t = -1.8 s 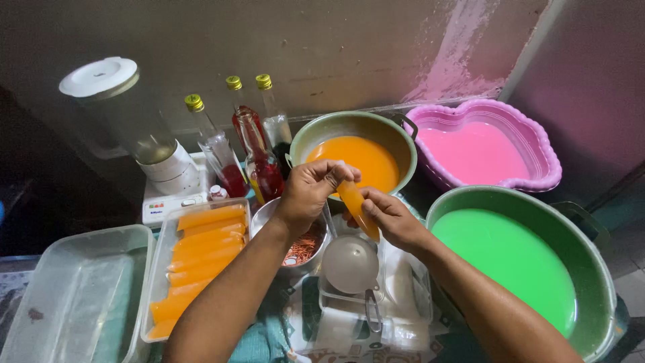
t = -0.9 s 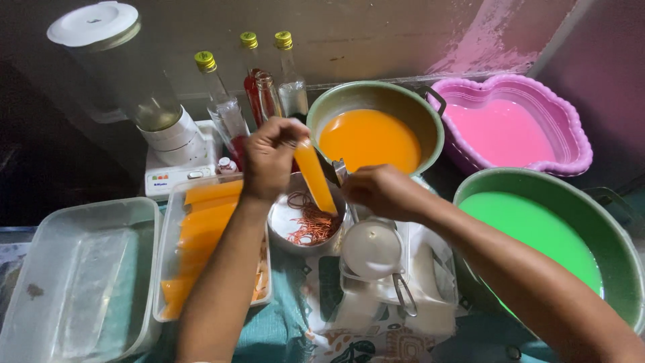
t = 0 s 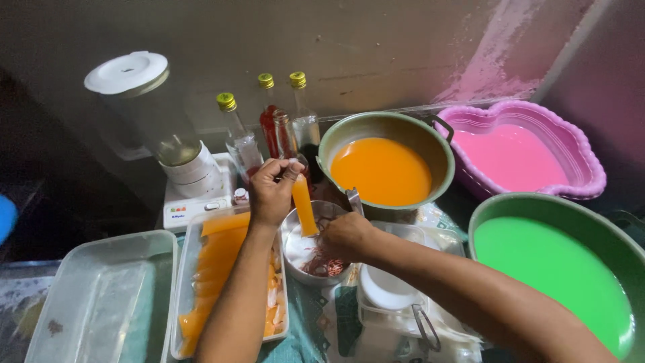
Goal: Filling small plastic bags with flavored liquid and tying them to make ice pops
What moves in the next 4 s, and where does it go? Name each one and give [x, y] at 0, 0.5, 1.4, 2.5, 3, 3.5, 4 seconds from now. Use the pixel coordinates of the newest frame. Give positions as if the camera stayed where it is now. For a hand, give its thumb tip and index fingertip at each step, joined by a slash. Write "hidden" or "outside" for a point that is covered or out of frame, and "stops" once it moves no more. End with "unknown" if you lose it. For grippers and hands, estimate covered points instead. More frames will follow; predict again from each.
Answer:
orange-filled ice pop bag: [303, 204] [342, 199] [312, 167] [412, 236] [414, 245] stops
white plastic funnel: [389, 283] [389, 283] [350, 243] [338, 252] stops
small rubber band: hidden [408, 220] hidden [427, 206] [422, 212] [420, 220] [420, 225]
left hand: [300, 163]/[300, 167] [335, 151]/[337, 157] [287, 105]/[288, 111] [415, 209]/[409, 213] [410, 226]/[419, 223] [417, 225]/[425, 225] [414, 223]/[422, 224]
right hand: [335, 242]/[336, 246] [409, 223]/[402, 216] [372, 226]/[372, 218] [435, 220]/[433, 206] [431, 221]/[429, 218] [426, 222]/[425, 220] [422, 226]/[421, 224]

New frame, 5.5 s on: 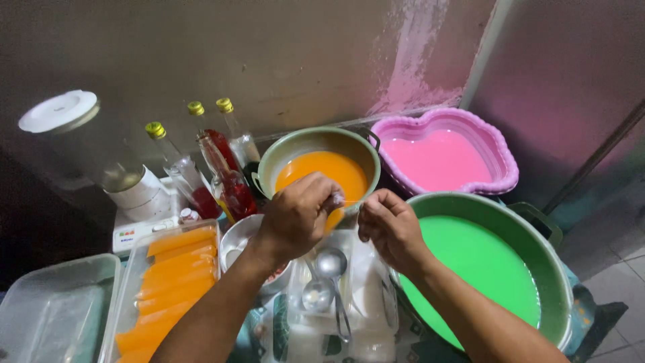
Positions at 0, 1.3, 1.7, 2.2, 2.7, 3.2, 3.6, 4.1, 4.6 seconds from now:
orange-filled ice pop bag: [334, 217] [331, 226] [332, 251] [336, 256] [326, 253] stops
small rubber band: hidden [332, 213] [331, 221] [333, 226] [333, 226] [333, 227] [331, 229] hidden hidden
left hand: [340, 200]/[337, 202] [329, 211]/[325, 215] [332, 223]/[331, 221] [330, 235]/[330, 238] [332, 226]/[335, 224] [329, 228]/[333, 229] [330, 232]/[331, 235] [328, 233]/[330, 237] [324, 232]/[328, 236]
right hand: [371, 203]/[369, 206] [339, 223]/[342, 227] [332, 232]/[337, 234] [339, 235]/[348, 233] [332, 239]/[335, 238] [341, 231]/[335, 227] [333, 235]/[336, 233] [337, 243]/[338, 238] [340, 235]/[335, 233]

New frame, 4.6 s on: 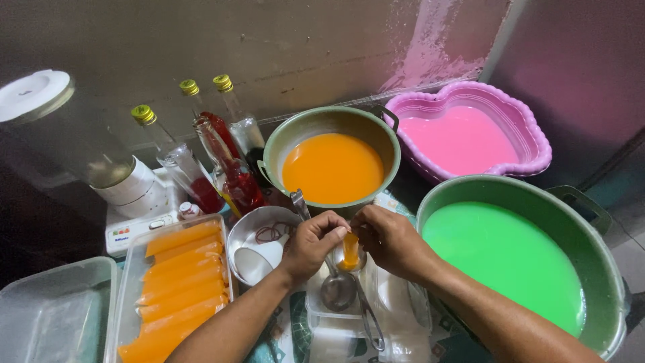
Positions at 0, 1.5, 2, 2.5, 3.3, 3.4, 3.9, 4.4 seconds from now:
orange-filled ice pop bag: [350, 248] [352, 246] [345, 245] [346, 245] [344, 247] [343, 247] [345, 246] [340, 229]
left hand: [345, 225]/[349, 230] [355, 236]/[351, 223] [358, 244]/[355, 211] [360, 250]/[356, 220] [355, 241]/[357, 225] [347, 241]/[355, 225] [350, 245]/[354, 224] [346, 229]/[343, 208]
right hand: [362, 228]/[357, 226] [368, 224]/[364, 217] [365, 230]/[358, 223] [369, 232]/[362, 220] [359, 233]/[357, 226] [354, 234]/[354, 231] [356, 238]/[359, 224] [356, 226]/[357, 212]

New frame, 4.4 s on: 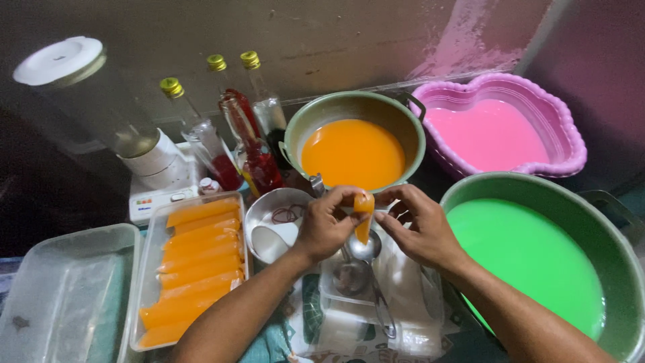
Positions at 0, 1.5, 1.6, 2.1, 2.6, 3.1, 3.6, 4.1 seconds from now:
orange-filled ice pop bag: [363, 216] [177, 227] [198, 220] stops
single empty clear plastic bag: hidden hidden hidden hidden [406, 217] [392, 213] [408, 208] [448, 184]
stack of clear plastic bags: [406, 285] [406, 285] [406, 285] [414, 286] [414, 263] [412, 263] [413, 266] [412, 292]
left hand: [367, 217]/[365, 196] [242, 210]/[238, 197] [286, 206]/[281, 202] [420, 254]/[408, 242] [400, 222]/[391, 226] [409, 232]/[404, 225] [414, 239]/[413, 236] [425, 263]/[414, 259]
right hand: [377, 215]/[379, 201] [386, 205]/[386, 198] [392, 196]/[394, 193] [400, 187]/[400, 184] [388, 230]/[397, 197] [398, 215]/[400, 203] [403, 189]/[403, 187] [452, 149]/[454, 150]

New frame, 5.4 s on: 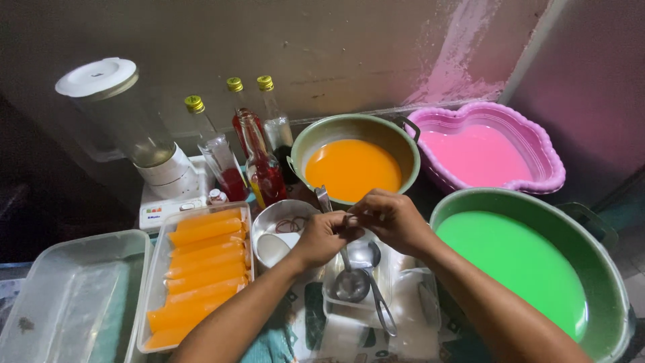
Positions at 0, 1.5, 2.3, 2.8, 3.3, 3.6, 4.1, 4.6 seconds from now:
left hand: [365, 231]/[363, 233] [358, 223]/[348, 234] stops

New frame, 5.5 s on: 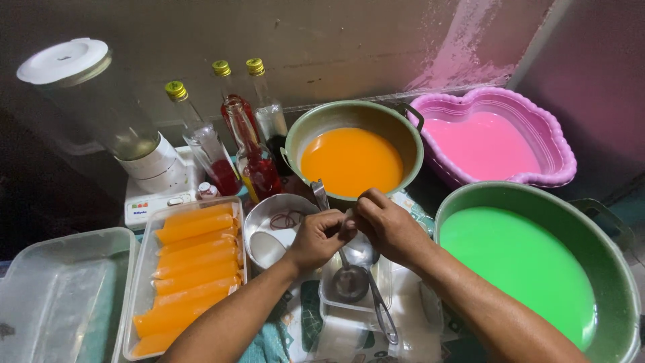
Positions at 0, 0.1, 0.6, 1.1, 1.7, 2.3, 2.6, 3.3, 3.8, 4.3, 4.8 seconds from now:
white plastic funnel: [269, 247] [269, 247] [269, 247] [259, 245] [274, 200] [388, 169] [385, 176] [371, 184] [372, 179] [364, 186] [336, 173]
single empty clear plastic bag: [352, 230] [351, 230] [352, 226] [352, 222] [352, 222] [352, 223] [353, 223] [354, 227] [354, 223] [355, 227] [342, 215]
left hand: [357, 223]/[352, 236] [357, 224]/[352, 236] [353, 231]/[345, 233] [354, 226]/[348, 227] [355, 224]/[344, 230] [355, 224]/[350, 226] [353, 224]/[348, 228] [361, 224]/[354, 220] [349, 216]/[357, 209] [359, 226]/[344, 232] [354, 203]/[339, 212]
right hand: [357, 222]/[358, 216] [356, 225]/[357, 218] [319, 231]/[308, 210] [274, 246]/[284, 248] [292, 244]/[296, 203] [430, 196]/[413, 183] [412, 201]/[407, 190] [395, 222]/[392, 185] [405, 213]/[395, 179] [398, 219]/[386, 177] [382, 250]/[375, 234]

